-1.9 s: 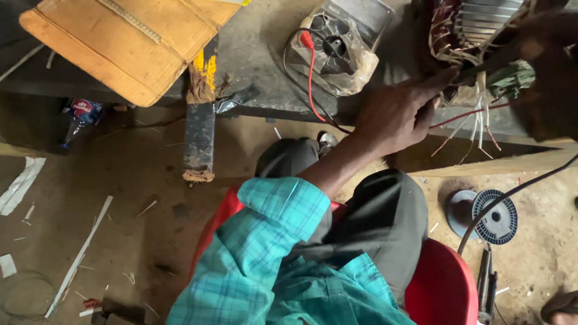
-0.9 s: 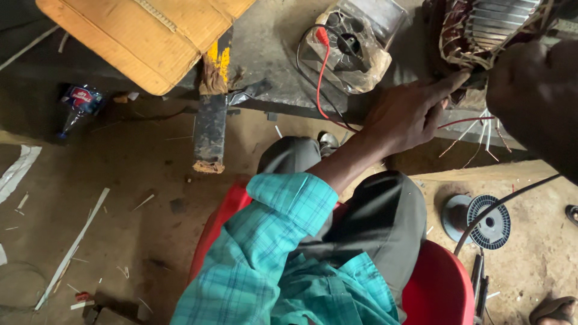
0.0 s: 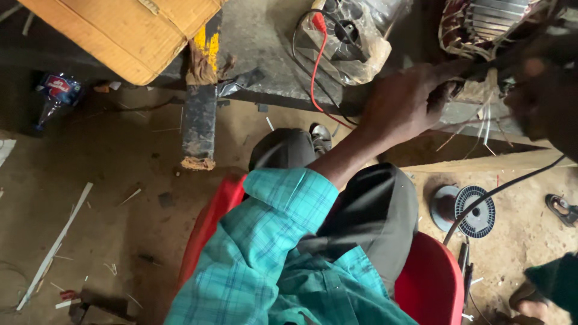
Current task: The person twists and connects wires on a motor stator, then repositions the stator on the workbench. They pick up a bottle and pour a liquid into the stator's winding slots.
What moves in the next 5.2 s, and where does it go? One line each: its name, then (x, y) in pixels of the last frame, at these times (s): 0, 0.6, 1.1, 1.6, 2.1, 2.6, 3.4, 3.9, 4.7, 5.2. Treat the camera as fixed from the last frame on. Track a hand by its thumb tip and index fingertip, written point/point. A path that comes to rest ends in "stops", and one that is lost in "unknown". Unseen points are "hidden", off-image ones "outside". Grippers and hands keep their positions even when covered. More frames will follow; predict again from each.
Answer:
red multimeter test lead: (449, 125) (412, 154) (427, 133) (430, 127) (431, 125) (426, 124) (423, 121) (418, 120) (393, 172) (373, 170)
left hand: (448, 89)/(466, 64) (445, 85)/(461, 58) (442, 86)/(463, 58) (441, 82)/(461, 52) (432, 86)/(458, 56) (429, 88)/(453, 58) (423, 88)/(448, 56) (426, 90)/(442, 57) (421, 107)/(453, 75) (425, 109)/(454, 84)
right hand: (531, 65)/(522, 66) (505, 92)/(503, 95) (495, 58)/(495, 56) (497, 69)/(497, 57) (498, 66)/(494, 56) (504, 61)/(502, 57) (488, 63)/(497, 55) (489, 68)/(497, 61) (502, 178)/(507, 161) (493, 168)/(495, 160)

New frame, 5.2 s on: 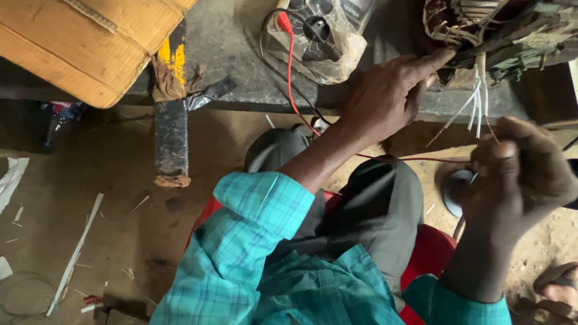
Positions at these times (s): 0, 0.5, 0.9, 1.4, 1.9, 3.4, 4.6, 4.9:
red multimeter test lead: (370, 157) (378, 146) (379, 146) (378, 148) (378, 149) (359, 165) (383, 149) (369, 155)
left hand: (425, 82)/(454, 48) (422, 81)/(453, 46) (430, 78)/(455, 46) (431, 80)/(453, 47) (417, 82)/(449, 48) (427, 86)/(446, 54) (423, 92)/(442, 62) (424, 90)/(445, 57)
right hand: (503, 141)/(506, 131) (471, 133)/(488, 133) (470, 137)/(483, 135) (467, 148)/(482, 150) (461, 137)/(501, 119) (443, 149)/(446, 141) (429, 154)/(432, 162) (426, 169)/(427, 173)

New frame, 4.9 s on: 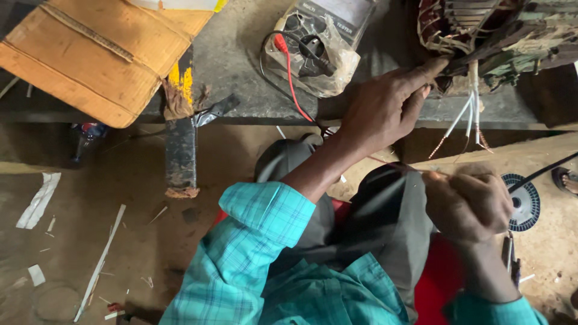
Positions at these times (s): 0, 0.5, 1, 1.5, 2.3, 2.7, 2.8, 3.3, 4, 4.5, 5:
red multimeter test lead: (374, 159) (362, 184) (361, 180) (360, 170) (357, 179) (358, 173) (360, 169) (359, 169) (354, 179) (357, 175) (356, 171)
right hand: (434, 170)/(434, 175) (487, 156)/(488, 140) (494, 161)/(494, 157) (495, 171)/(495, 172) (462, 167)/(455, 159) (462, 166)/(461, 159) (456, 167)/(456, 162) (463, 178)/(461, 173) (474, 163)/(476, 155) (465, 160)/(476, 145) (473, 164)/(469, 158)

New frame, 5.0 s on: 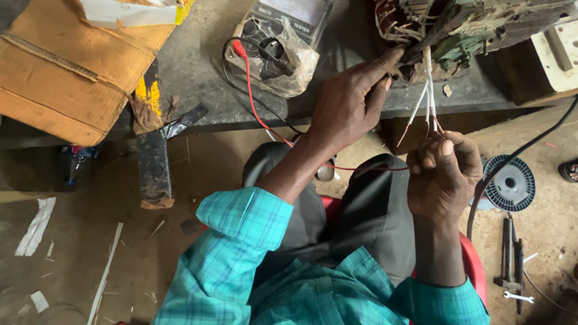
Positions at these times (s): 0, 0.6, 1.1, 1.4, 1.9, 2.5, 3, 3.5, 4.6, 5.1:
right hand: (449, 147)/(444, 141) (449, 155)/(446, 152) (448, 140)/(450, 130) (441, 145)/(442, 136) (440, 147)/(438, 140) (447, 158)/(435, 158) (443, 140)/(442, 125) (442, 142)/(437, 133) (459, 150)/(447, 146) (440, 143)/(441, 127)

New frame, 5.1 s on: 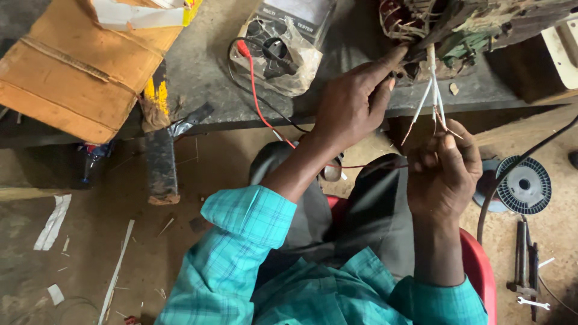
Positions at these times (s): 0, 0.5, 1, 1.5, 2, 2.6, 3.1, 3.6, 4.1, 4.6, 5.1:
right hand: (450, 143)/(451, 127) (453, 142)/(445, 135) (461, 143)/(455, 134) (460, 147)/(455, 138) (444, 142)/(441, 131) (440, 141)/(437, 128) (442, 143)/(439, 130) (438, 142)/(438, 129) (427, 140)/(424, 130) (442, 143)/(441, 131) (455, 143)/(447, 140)

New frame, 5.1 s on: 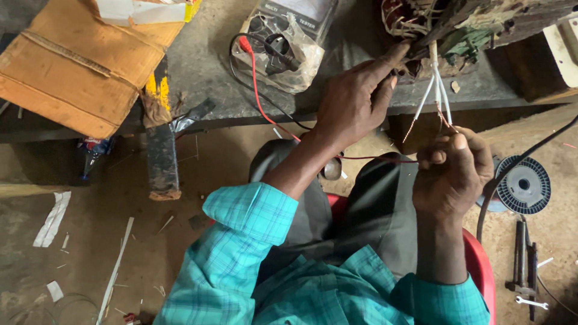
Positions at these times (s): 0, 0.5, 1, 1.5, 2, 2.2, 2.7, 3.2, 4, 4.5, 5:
right hand: (463, 140)/(455, 137) (469, 143)/(464, 139) (451, 139)/(455, 126) (450, 134)/(443, 116) (450, 138)/(445, 130) (447, 138)/(443, 129) (449, 142)/(440, 141) (458, 148)/(452, 143) (445, 139)/(444, 131) (446, 137)/(448, 123) (451, 141)/(447, 136)

